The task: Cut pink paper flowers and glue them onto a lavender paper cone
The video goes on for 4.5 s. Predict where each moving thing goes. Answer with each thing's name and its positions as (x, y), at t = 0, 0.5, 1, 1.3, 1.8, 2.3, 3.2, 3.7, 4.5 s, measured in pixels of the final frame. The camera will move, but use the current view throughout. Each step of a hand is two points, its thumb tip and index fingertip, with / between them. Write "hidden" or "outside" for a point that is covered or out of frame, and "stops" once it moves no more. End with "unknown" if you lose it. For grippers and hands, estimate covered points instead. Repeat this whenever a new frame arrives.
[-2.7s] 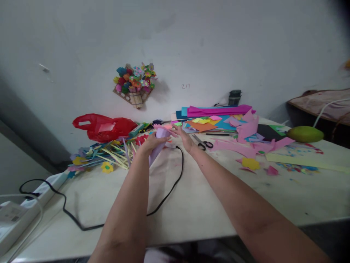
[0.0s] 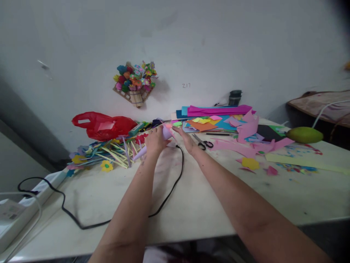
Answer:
lavender paper cone with pink flower rim: (162, 136) (163, 135) (164, 133) (164, 132) (165, 133) (164, 133) (163, 132) (151, 131) (158, 135)
right hand: (181, 126)/(170, 127) (187, 124)/(178, 127) (179, 126)/(173, 121) (173, 129)/(172, 122) (172, 132)/(174, 124) (170, 133)/(172, 122) (182, 128)/(182, 121) (169, 136)/(167, 135) (158, 149)/(161, 145)

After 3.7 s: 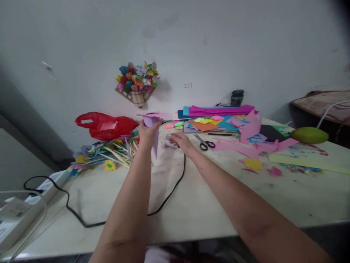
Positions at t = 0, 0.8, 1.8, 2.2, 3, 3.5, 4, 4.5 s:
lavender paper cone with pink flower rim: (153, 131) (160, 135) (156, 133) stops
left hand: (161, 121)/(151, 120) (160, 126)/(160, 128) (163, 131)/(155, 128) (156, 128)/(156, 130) (147, 128)/(154, 126) (147, 127)/(155, 127) (145, 128)/(156, 129) (144, 128)/(156, 130)
right hand: (171, 136)/(169, 135) (160, 149)/(163, 145) (169, 143)/(170, 139) (170, 143)/(171, 139) (159, 150)/(159, 148) (161, 151)/(163, 146) (159, 151)/(163, 145) (162, 149)/(164, 145)

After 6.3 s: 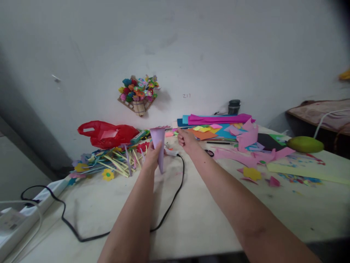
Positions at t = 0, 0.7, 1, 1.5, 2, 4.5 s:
left hand: (163, 141)/(159, 142) (167, 145)/(158, 137) (168, 148)/(163, 140) (170, 150)/(166, 142) (170, 150)/(166, 143) (155, 139)/(161, 135)
right hand: (176, 126)/(177, 132) (187, 132)/(186, 137) (184, 124)/(181, 125) (170, 127)/(167, 120) (170, 132)/(167, 134) (161, 141)/(158, 126)

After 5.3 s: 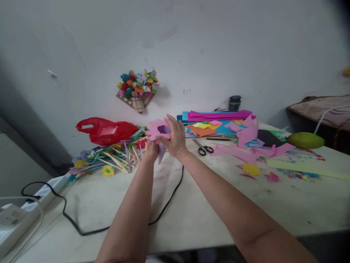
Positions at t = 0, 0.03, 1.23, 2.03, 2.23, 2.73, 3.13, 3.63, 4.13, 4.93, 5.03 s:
lavender paper cone with pink flower rim: (160, 139) (160, 139) (157, 139) (157, 140) (157, 140) (156, 141) (156, 141) (156, 143) (155, 143) stops
left hand: (157, 135)/(160, 136) (156, 134)/(161, 135) (151, 128)/(153, 127) (154, 128)/(156, 127) (154, 126)/(156, 127) (155, 126)/(155, 127) (156, 126)/(154, 127) (154, 126)/(153, 127) (153, 126)/(153, 127) (149, 129)/(150, 129) (149, 129)/(150, 129)
right hand: (154, 134)/(161, 117) (154, 133)/(161, 117) (159, 131)/(156, 118) (159, 139)/(156, 126) (160, 139)/(155, 126) (159, 142)/(158, 125) (160, 141)/(160, 125) (160, 141)/(157, 127) (159, 142)/(155, 128) (157, 146)/(154, 131) (157, 147)/(154, 131)

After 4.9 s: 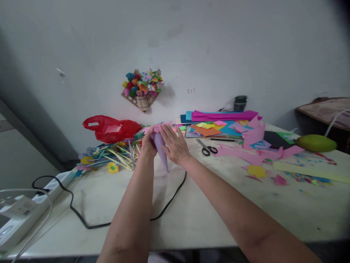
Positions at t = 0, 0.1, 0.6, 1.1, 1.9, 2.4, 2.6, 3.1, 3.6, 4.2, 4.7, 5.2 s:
white hot glue gun with black cord: hidden hidden hidden (170, 148) (172, 146) (190, 135) (189, 137) (186, 137) (184, 137) stops
left hand: (154, 127)/(154, 127) (153, 128)/(154, 128) (147, 128)/(153, 128) (142, 128)/(153, 129) (149, 127)/(152, 131) (161, 136)/(155, 135) (163, 138)/(156, 137) (164, 139)/(157, 138) (166, 139)/(157, 138) stops
right hand: (161, 145)/(159, 129) (161, 146)/(158, 130) (166, 143)/(163, 131) (175, 153)/(176, 148) (176, 148)/(177, 145) (180, 139)/(184, 142) (180, 141)/(184, 145) (176, 141)/(179, 145) (175, 140)/(178, 145) stops

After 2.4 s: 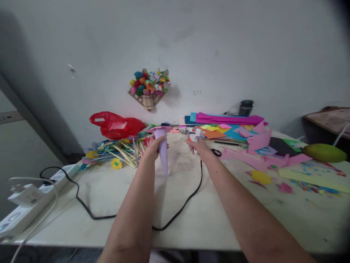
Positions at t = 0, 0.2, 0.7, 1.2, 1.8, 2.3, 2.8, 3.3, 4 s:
white hot glue gun with black cord: (195, 136) (195, 137) (192, 137) (189, 137) stops
left hand: (166, 135)/(160, 134) (168, 137)/(161, 136) (169, 139)/(161, 137) (171, 139)/(161, 137) (172, 140)/(163, 138) (173, 140)/(164, 137) (172, 140)/(163, 137) (170, 138)/(164, 137) (168, 137)/(169, 138)

